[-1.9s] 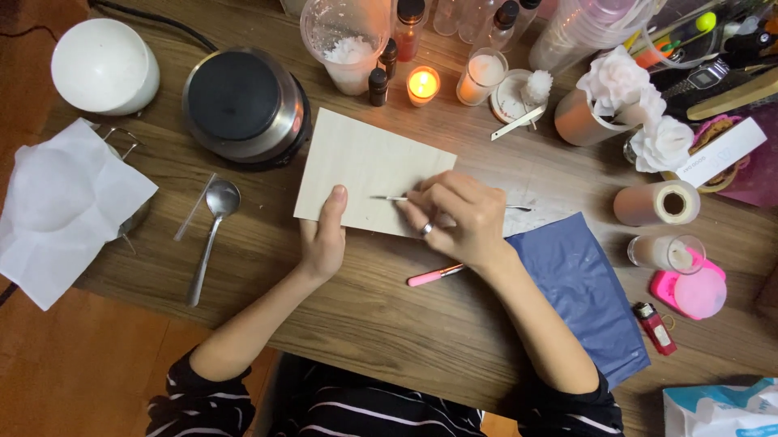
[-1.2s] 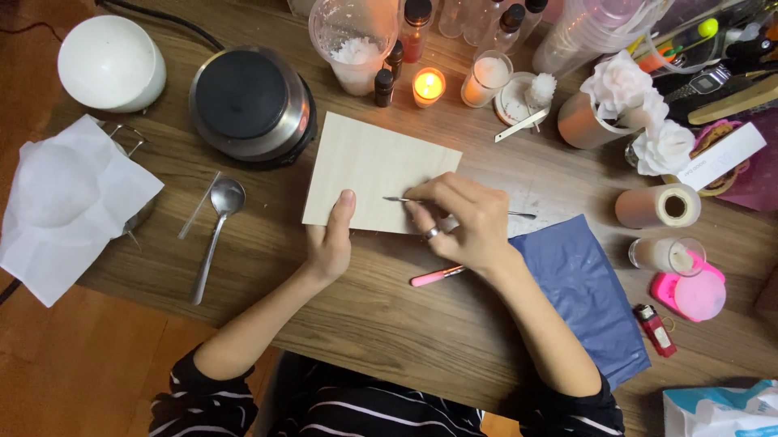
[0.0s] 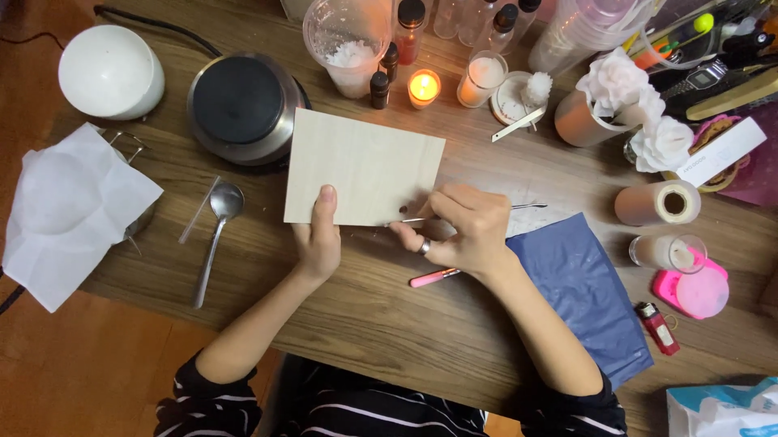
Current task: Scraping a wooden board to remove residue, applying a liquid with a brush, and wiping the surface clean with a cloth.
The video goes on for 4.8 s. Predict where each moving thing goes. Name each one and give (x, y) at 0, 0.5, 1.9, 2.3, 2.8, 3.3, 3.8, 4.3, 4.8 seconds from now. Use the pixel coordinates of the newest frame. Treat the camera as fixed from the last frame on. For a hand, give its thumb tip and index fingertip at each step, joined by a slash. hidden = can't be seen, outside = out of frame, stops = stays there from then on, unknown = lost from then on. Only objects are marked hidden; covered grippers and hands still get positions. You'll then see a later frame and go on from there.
pale wooden board with two holes: (362, 170) (360, 168) (367, 171) (364, 172) (365, 171) (379, 188) stops
thin metal scraping tool: (464, 214) (470, 214) (447, 218) (456, 215) (455, 216) (490, 191) (486, 195) (492, 192) (486, 201)
left hand: (333, 188)/(315, 152) (329, 187)/(309, 155) (342, 196)/(334, 171) (343, 196)/(330, 163) (343, 196)/(327, 159) (351, 209)/(337, 171) (353, 207)/(340, 170) (357, 208)/(344, 169) (357, 208)/(346, 170)
right hand: (397, 220)/(425, 224) (413, 216)/(406, 215) (405, 221)/(396, 220) (410, 219)/(405, 217) (409, 221)/(402, 218) (448, 177)/(440, 180) (442, 177)/(440, 192) (445, 178)/(446, 187) (441, 191)/(442, 198)

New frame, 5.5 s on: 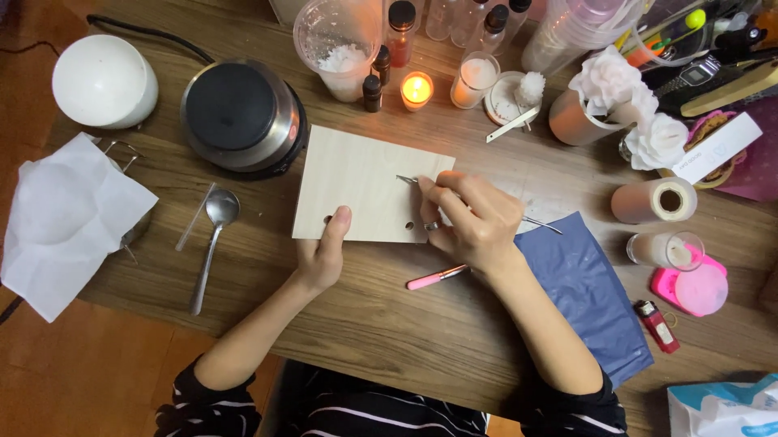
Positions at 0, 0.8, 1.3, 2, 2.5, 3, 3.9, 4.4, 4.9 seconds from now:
pale wooden board with two holes: (371, 187) (373, 192) (375, 201) (348, 220) (337, 223) (314, 206) (316, 196) (314, 198) (321, 200)
thin metal scraping tool: (479, 203) (489, 195) (493, 193) (469, 217) (470, 223) (466, 219) (434, 238) (434, 242) (440, 238)
left hand: (350, 214)/(339, 176) (357, 218)/(348, 179) (356, 240)/(349, 206) (348, 268)/(351, 244) (349, 275)/(353, 251) (325, 233)/(312, 151) (291, 221)/(294, 155) (276, 233)/(312, 140) (281, 242)/(317, 145)
right hand: (435, 183)/(436, 201) (453, 169)/(444, 184) (454, 168)/(447, 170) (427, 202)/(423, 215) (427, 214)/(422, 223) (423, 216)/(409, 206) (397, 238)/(396, 247) (394, 241)/(385, 242) (399, 240)/(391, 242)

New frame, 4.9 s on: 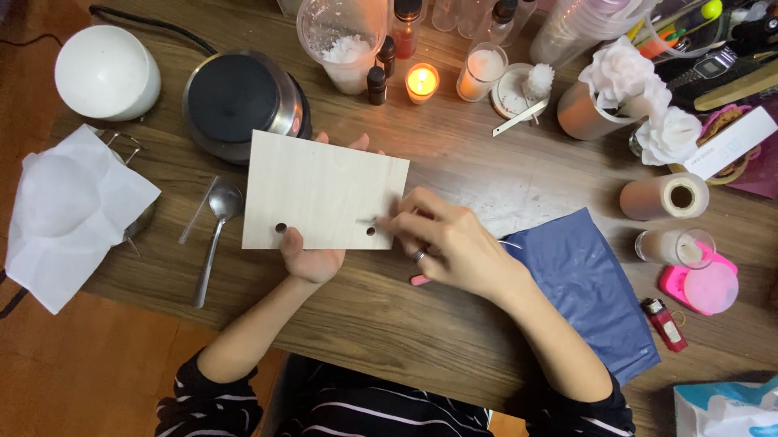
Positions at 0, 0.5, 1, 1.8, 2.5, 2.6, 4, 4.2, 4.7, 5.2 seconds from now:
pale wooden board with two holes: (323, 193) (320, 196) (310, 197) (302, 196) (305, 195) (302, 195) (301, 189) (286, 186) (309, 174) (348, 204)
thin metal scraping tool: (445, 233) (463, 204) (436, 233) (441, 222) (440, 233) (439, 230) (463, 246) (489, 250) (497, 241) (472, 239)
left hand: (283, 236)/(320, 137) (266, 246)/(311, 138) (258, 242)/(301, 135) (259, 235)/(301, 132) (267, 210)/(293, 147) (268, 213)/(296, 145) (255, 235)/(293, 137) (256, 224)/(289, 128) (262, 169)/(275, 128) (306, 167)/(311, 196)
right hand: (403, 235)/(395, 237) (429, 200)/(416, 199) (400, 250)/(396, 255) (410, 228)/(412, 234) (391, 231)/(394, 237) (391, 230)/(394, 235) (401, 231)/(413, 238) (419, 234)/(418, 232) (418, 220)/(432, 221) (460, 188)/(465, 186)

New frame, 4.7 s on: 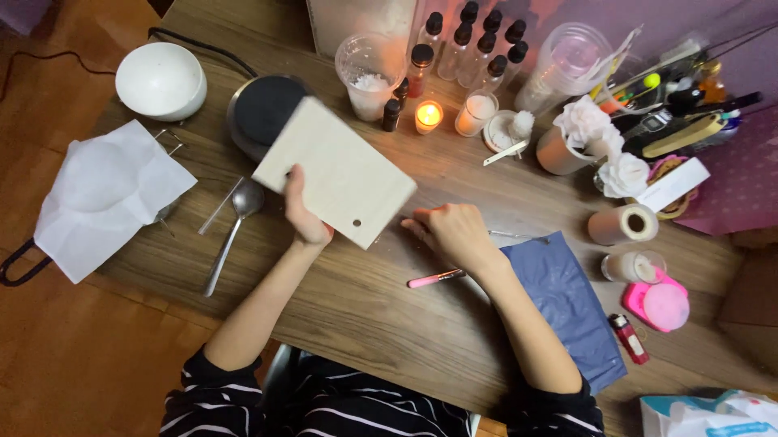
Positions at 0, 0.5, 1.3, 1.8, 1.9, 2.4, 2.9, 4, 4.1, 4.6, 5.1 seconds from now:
pale wooden board with two holes: (334, 172) (368, 197) (374, 208) (381, 213) (377, 211) (364, 203) (359, 197) (371, 206) (372, 207) (338, 211) (335, 201)
thin metal scraping tool: (490, 232) (472, 228) (480, 243) stops
pink-handled brush: (445, 276) (445, 276) (441, 279) (440, 183) (418, 181) (415, 181) (437, 228) (370, 269) (377, 269) (353, 294) (356, 301)
left hand: (300, 161)/(309, 134) (338, 162)/(338, 187) (333, 162)/(362, 161) (334, 165)/(385, 145) (331, 166)/(381, 143) (312, 160)/(368, 133) (304, 163)/(362, 133) (323, 170)/(379, 142) (328, 176)/(378, 142) (287, 184)/(342, 134) (289, 176)/(323, 132)
right hand: (417, 228)/(429, 230) (455, 205)/(459, 204) (448, 292)/(442, 278) (446, 191)/(448, 179) (425, 202)/(425, 188) (428, 196)/(421, 188) (443, 233)/(437, 228) (381, 285)/(374, 275) (390, 286)/(380, 272) (368, 320)/(364, 303) (363, 322)/(369, 313)

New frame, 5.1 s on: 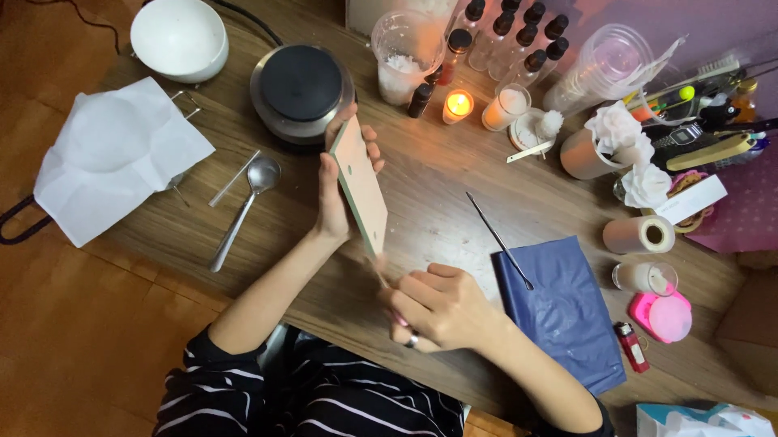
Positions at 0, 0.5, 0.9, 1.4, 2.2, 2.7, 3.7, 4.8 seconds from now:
pale wooden board with two holes: (360, 185) (366, 178) (360, 179) (361, 191) (354, 184) (366, 190) (389, 218) (374, 209)
pink-handled brush: (388, 291) (364, 272) (376, 284) (403, 244) (434, 257) (462, 226) (491, 192) (451, 168)
left hand: (317, 153)/(352, 110) (288, 147)/(328, 115) (287, 149)/(334, 107) (292, 159)/(359, 104) (278, 155)/(344, 97) (298, 149)/(377, 105) (358, 257)/(427, 155) (310, 168)/(390, 122)
right hand: (388, 313)/(391, 304) (376, 299)/(365, 274) (390, 303)/(378, 281) (411, 251)/(401, 244) (429, 279)/(443, 280) (472, 240)/(458, 234) (500, 208)/(492, 210) (449, 171)/(451, 174)

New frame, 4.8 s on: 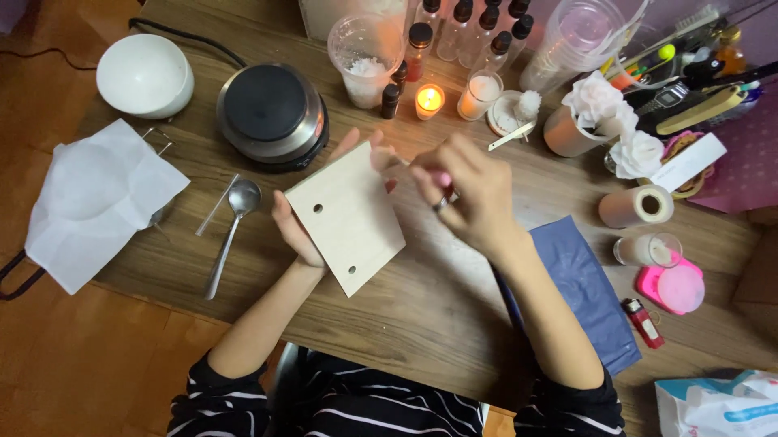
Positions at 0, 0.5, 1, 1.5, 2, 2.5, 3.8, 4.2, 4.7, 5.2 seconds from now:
pale wooden board with two holes: (348, 218) (393, 289) (409, 318) (420, 218) (413, 210) (432, 197) (423, 189) (429, 190) (440, 203) (452, 231)
pink-handled brush: (413, 169) (378, 207) (420, 230) (473, 162) (486, 189) (504, 244) (481, 253) (483, 254) (498, 208) (469, 195)
left hand: (274, 188)/(354, 129) (342, 191)/(368, 153) (351, 195)/(389, 141) (424, 228)/(425, 181) (395, 206)/(404, 203) (378, 210)/(414, 209) (402, 201)/(415, 205) (411, 202)/(421, 209) (423, 217)/(431, 223) (436, 248)/(445, 247)
right hand: (411, 173)/(416, 175) (371, 233)/(368, 218) (427, 267)/(420, 247) (470, 196)/(461, 172) (514, 172)/(493, 183) (553, 220)/(523, 252) (487, 256)/(487, 265) (490, 254)/(491, 264) (512, 180)/(506, 201) (479, 168)/(473, 184)

